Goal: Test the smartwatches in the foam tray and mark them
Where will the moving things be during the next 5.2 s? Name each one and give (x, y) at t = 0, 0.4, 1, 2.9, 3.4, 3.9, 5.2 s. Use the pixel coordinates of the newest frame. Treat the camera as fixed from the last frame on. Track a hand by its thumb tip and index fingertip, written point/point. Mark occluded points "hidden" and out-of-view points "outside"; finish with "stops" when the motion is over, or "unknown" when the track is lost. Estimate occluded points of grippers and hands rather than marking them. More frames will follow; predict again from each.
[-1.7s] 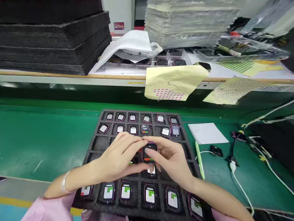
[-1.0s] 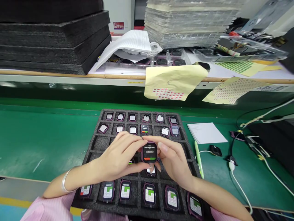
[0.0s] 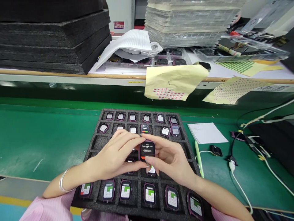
purple smartwatch with lit test screen: (147, 152) (148, 152) (150, 154) hidden hidden (187, 152) (173, 157)
left hand: (143, 161)/(146, 140) (145, 161)/(148, 141) (146, 162)/(151, 142) (156, 98)/(150, 94) (158, 98)/(156, 94) (163, 106)/(162, 98) (172, 109)/(169, 101)
right hand: (147, 158)/(143, 134) (147, 148)/(143, 136) (146, 149)/(142, 137) unknown

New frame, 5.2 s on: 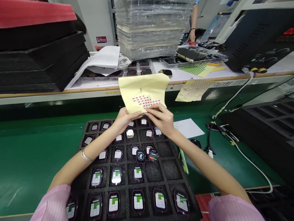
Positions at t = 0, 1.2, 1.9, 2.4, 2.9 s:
left hand: (144, 112)/(143, 105) (140, 113)/(139, 108) (142, 113)/(141, 112) (143, 114)/(142, 108) (141, 111)/(139, 106)
right hand: (147, 113)/(144, 111) (153, 143)/(153, 145) (150, 150)/(150, 152) (151, 161)/(151, 150) (153, 166)/(149, 148)

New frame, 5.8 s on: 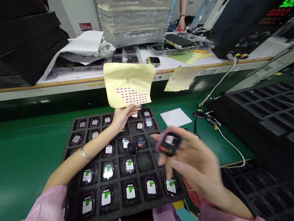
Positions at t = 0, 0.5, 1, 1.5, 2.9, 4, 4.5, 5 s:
purple smartwatch with lit test screen: hidden (147, 147) (142, 150) (140, 152) (139, 153) (138, 154) stops
small red arrow sticker: hidden (145, 145) (140, 148) (138, 149) (137, 151) (136, 151) (136, 151) (136, 153)
left hand: (137, 104)/(138, 104) (144, 153)/(144, 123) (141, 160)/(143, 138) (140, 163)/(141, 140) (140, 163)/(141, 141) (139, 167)/(138, 142) (140, 169)/(138, 142) (140, 170)/(139, 143)

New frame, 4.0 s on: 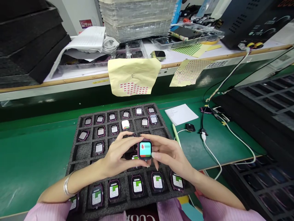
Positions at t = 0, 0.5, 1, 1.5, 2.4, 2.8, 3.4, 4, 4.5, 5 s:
purple smartwatch with lit test screen: (145, 150) (145, 150) (146, 152) (146, 155) (148, 158) (152, 157) (150, 156) (150, 156) (149, 156) (148, 157)
purple smartwatch with dark screen: (138, 143) (138, 143) (138, 143) (138, 143) (138, 143) (138, 143) (138, 143) (134, 144) (131, 139) (128, 139)
small red arrow sticker: (142, 147) (143, 147) (143, 149) (144, 152) (148, 154) (161, 103) (147, 100) (138, 121) (132, 137) (130, 137)
left hand: (146, 163)/(145, 138) (147, 164)/(145, 138) (147, 165)/(146, 139) (148, 168)/(148, 144) (151, 173)/(151, 147) (155, 169)/(155, 152) (140, 154)/(137, 132) (139, 151)/(136, 140) (136, 146)/(134, 136) (133, 145)/(130, 135)
right hand: (150, 154)/(142, 134) (145, 156)/(141, 135) (145, 150)/(141, 138) (146, 153)/(143, 143) (158, 161)/(145, 161) (165, 105)/(161, 106) (151, 102)/(148, 101) (139, 143)/(138, 144) (150, 161)/(147, 148) (159, 170)/(159, 165)

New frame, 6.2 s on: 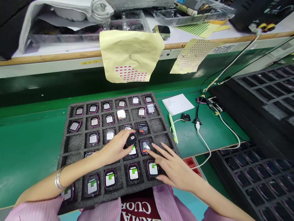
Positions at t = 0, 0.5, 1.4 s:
light green pen: (173, 128) (173, 127) (159, 126)
right hand: (155, 177)/(151, 163) (173, 128)/(169, 120) (139, 130)/(141, 132)

